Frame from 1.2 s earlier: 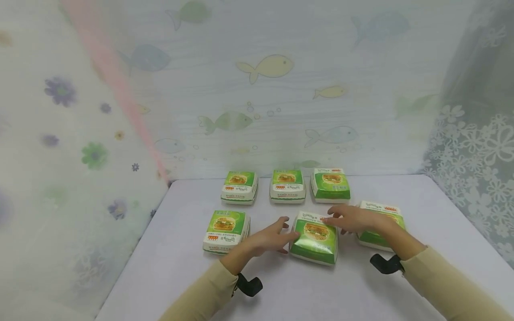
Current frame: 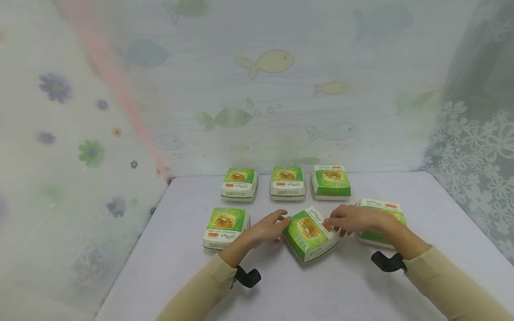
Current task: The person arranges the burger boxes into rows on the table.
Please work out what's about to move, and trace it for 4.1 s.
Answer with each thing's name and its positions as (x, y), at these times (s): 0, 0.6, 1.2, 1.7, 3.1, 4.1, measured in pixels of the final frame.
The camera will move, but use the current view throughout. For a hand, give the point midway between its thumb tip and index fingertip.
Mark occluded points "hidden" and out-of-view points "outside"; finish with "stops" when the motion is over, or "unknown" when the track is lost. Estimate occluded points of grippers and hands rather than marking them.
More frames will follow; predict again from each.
green and white burger box: (310, 235) (310, 234) (308, 233) (308, 232) (305, 231) (300, 229)
right hand: (325, 228) (320, 226) (318, 217) (316, 221) (317, 223) (314, 231)

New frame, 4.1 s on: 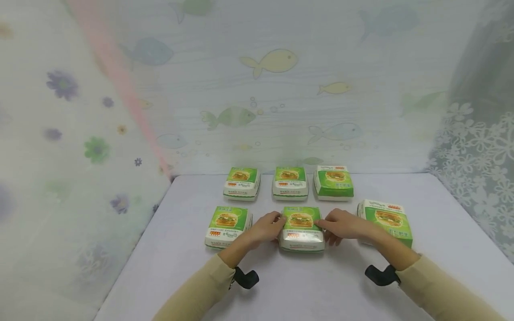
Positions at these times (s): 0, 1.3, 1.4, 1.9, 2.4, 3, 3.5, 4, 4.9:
green and white burger box: (302, 229) (292, 231) stops
left hand: (283, 218) (280, 200) (285, 197) (305, 187) (318, 180) (324, 183) (323, 186) (319, 182) (322, 185)
right hand: (316, 231) (326, 213) (330, 208) (346, 183) (350, 166) (340, 164) (337, 170) (350, 179) (351, 183)

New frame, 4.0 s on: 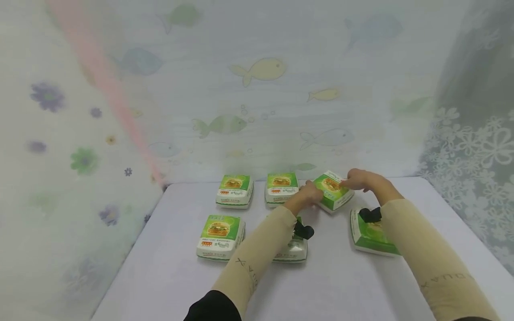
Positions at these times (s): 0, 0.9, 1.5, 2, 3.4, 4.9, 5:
left hand: (312, 188) (315, 190) (320, 195) (314, 187) (323, 195) (349, 215) (352, 218)
right hand: (343, 184) (344, 188) (335, 177) (339, 185) (342, 189) (380, 203) (381, 205)

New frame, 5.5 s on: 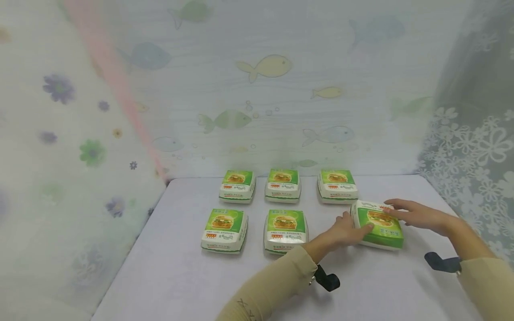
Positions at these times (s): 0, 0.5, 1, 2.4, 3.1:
left hand: (357, 221) (354, 222) (347, 217) (352, 225) unknown

